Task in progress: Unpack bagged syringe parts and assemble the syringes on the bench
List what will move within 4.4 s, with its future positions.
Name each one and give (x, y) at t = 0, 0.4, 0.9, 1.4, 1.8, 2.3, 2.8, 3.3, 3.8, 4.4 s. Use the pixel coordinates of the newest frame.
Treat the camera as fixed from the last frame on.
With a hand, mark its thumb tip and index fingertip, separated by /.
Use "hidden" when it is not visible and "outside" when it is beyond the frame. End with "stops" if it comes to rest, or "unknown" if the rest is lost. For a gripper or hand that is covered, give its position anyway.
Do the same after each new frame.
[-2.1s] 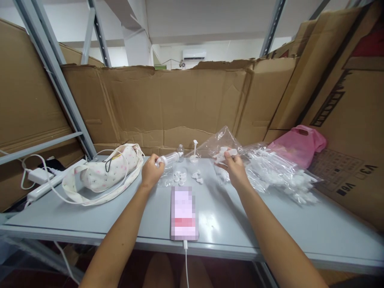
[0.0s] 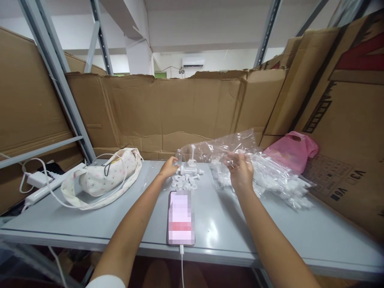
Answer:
clear plastic bag: (221, 148) (197, 165) (184, 215) (188, 226) (182, 224) (190, 181) (184, 167) (186, 162) (198, 153) (197, 150)
left hand: (179, 166)/(179, 161) (160, 153)/(176, 159) (181, 169)/(183, 173) (175, 165)/(181, 169) (175, 165)/(179, 171) (178, 169)/(181, 171) (175, 166)/(176, 167) (176, 168)/(176, 168) (180, 183)/(174, 156) (184, 183)/(187, 180)
right hand: (241, 152)/(239, 153) (212, 161)/(213, 163) (195, 173)/(194, 177) (199, 169)/(200, 177) (196, 171)/(195, 176) (201, 167)/(200, 170) (196, 172)/(198, 176) (195, 174)/(195, 173) (204, 166)/(204, 166) (205, 165)/(203, 164)

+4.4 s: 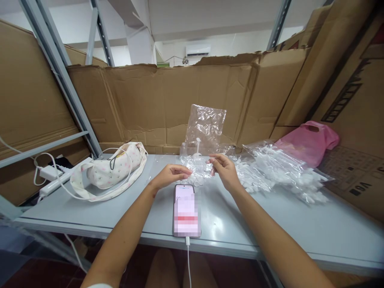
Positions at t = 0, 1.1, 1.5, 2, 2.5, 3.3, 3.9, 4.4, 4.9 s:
clear plastic bag: (203, 142) (195, 150) (190, 147) (159, 152) (162, 169) stops
clear syringe barrel: (194, 166) (194, 166) (194, 166) (194, 166) (194, 166) (194, 166) (191, 167) (190, 165) (198, 154)
white syringe plunger with cap: hidden hidden hidden (181, 166) (181, 166) (181, 166) (179, 165) (179, 160) (205, 139)
white syringe nozzle tip: hidden hidden hidden hidden hidden (205, 169) (203, 169) (204, 168) (192, 170)
left hand: (189, 176)/(192, 174) (184, 166)/(182, 164) (181, 164)/(179, 163) (152, 166)/(150, 163) (151, 179)/(151, 168) (174, 168)/(176, 163) (176, 170)/(178, 164) (174, 166)/(178, 164) (197, 180)/(193, 162)
right hand: (211, 158)/(209, 157) (199, 167)/(200, 159) (198, 169)/(197, 158) (202, 164)/(203, 158) (203, 166)/(203, 160) (205, 171)/(201, 163) (201, 171)/(199, 165) (200, 169)/(199, 162) (199, 166)/(197, 161)

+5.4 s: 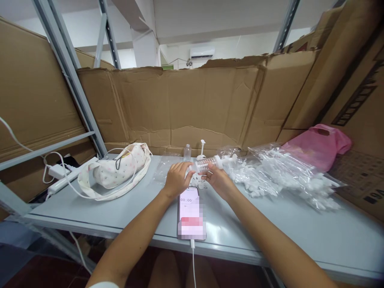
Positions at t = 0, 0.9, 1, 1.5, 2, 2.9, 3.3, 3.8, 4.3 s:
clear syringe barrel: (205, 165) (207, 165) (207, 165) (208, 164) (209, 164) (209, 163) (217, 160) (215, 162) (202, 168)
white syringe plunger with cap: (221, 162) (229, 160) (228, 160) (230, 159) (231, 160) (230, 160) (240, 157) (236, 157) (219, 159)
left hand: (194, 172)/(193, 166) (197, 172)/(193, 165) (197, 171)/(194, 170) (193, 170)/(191, 167) (188, 162)/(185, 176) (189, 161)/(189, 171) (191, 168)/(188, 174) (192, 176)/(194, 174) (203, 180)/(201, 163)
right hand: (208, 163)/(205, 165) (208, 167)/(206, 165) (209, 167)/(207, 166) (212, 164)/(211, 166) (212, 166)/(210, 165) (211, 166)/(210, 164) (217, 161)/(217, 162) (216, 162)/(216, 164) (208, 167)/(203, 166)

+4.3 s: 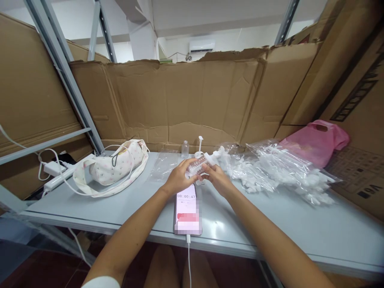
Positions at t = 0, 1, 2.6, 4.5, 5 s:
clear syringe barrel: (198, 165) (201, 167) hidden (193, 147) (193, 147)
white syringe plunger with cap: (215, 155) (218, 161) (212, 146) stops
clear plastic bag: hidden hidden (236, 160) (238, 158) (212, 166)
clear syringe with white plunger: hidden hidden hidden (232, 159) (205, 163)
left hand: (199, 176)/(198, 159) (192, 164)/(196, 177) unknown
right hand: (205, 163)/(200, 162) (214, 157)/(209, 163) (209, 144)/(210, 144) (241, 148)/(240, 151) (217, 156)/(220, 160)

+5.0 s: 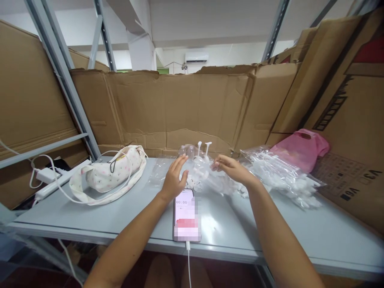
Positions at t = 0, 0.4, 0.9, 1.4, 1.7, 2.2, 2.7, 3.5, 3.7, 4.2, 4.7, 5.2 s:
clear plastic bag: (210, 172) (210, 178) (205, 175) (202, 175) (197, 168) (203, 156) (212, 157) (220, 153) (223, 151) (226, 147) (228, 146) (233, 144)
clear syringe with white plunger: (203, 169) (201, 181) (200, 178) (199, 176) (196, 170) (199, 164) (197, 170) (188, 171) (183, 167) (176, 165) (179, 165) (192, 164)
left hand: (187, 171)/(189, 158) (186, 172)/(189, 170) (191, 183)/(195, 184) (193, 188)/(194, 168) (187, 174)/(183, 158) (187, 172)/(185, 161) (185, 174)/(186, 168) (177, 170)/(177, 165) (170, 166)/(170, 161) (163, 164)/(163, 160) (167, 166)/(167, 162) (181, 163)/(181, 159)
right hand: (215, 162)/(217, 166) (210, 169)/(208, 172) (208, 168)/(204, 170) (204, 171)/(198, 172) (218, 161)/(220, 150) (212, 160)/(207, 161) (221, 158)/(219, 159) (236, 154)/(234, 154) (237, 153)/(234, 152) (232, 152)/(232, 147) (233, 152)/(234, 146) (252, 150)/(249, 147)

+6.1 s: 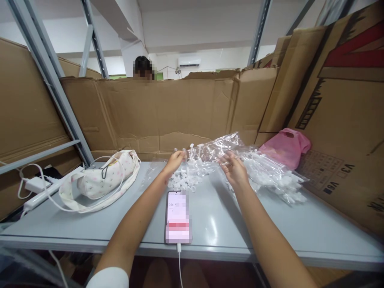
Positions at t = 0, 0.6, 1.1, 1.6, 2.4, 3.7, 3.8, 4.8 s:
clear plastic bag: (215, 150) (182, 188) (192, 202) (191, 219) (199, 222) (194, 154) (197, 151) (191, 149)
left hand: (183, 152)/(185, 154) (174, 165)/(175, 170) (177, 168)/(180, 172) (176, 166)/(180, 171) (179, 168)/(183, 173) (173, 170)/(176, 159) (175, 179)/(182, 169) (176, 168)/(177, 166)
right hand: (229, 154)/(230, 154) (193, 170)/(194, 172) (196, 169)/(195, 172) (194, 175)/(194, 178) (197, 167)/(198, 172) (200, 166)/(197, 167) (202, 165)/(199, 166) (194, 177)/(193, 159)

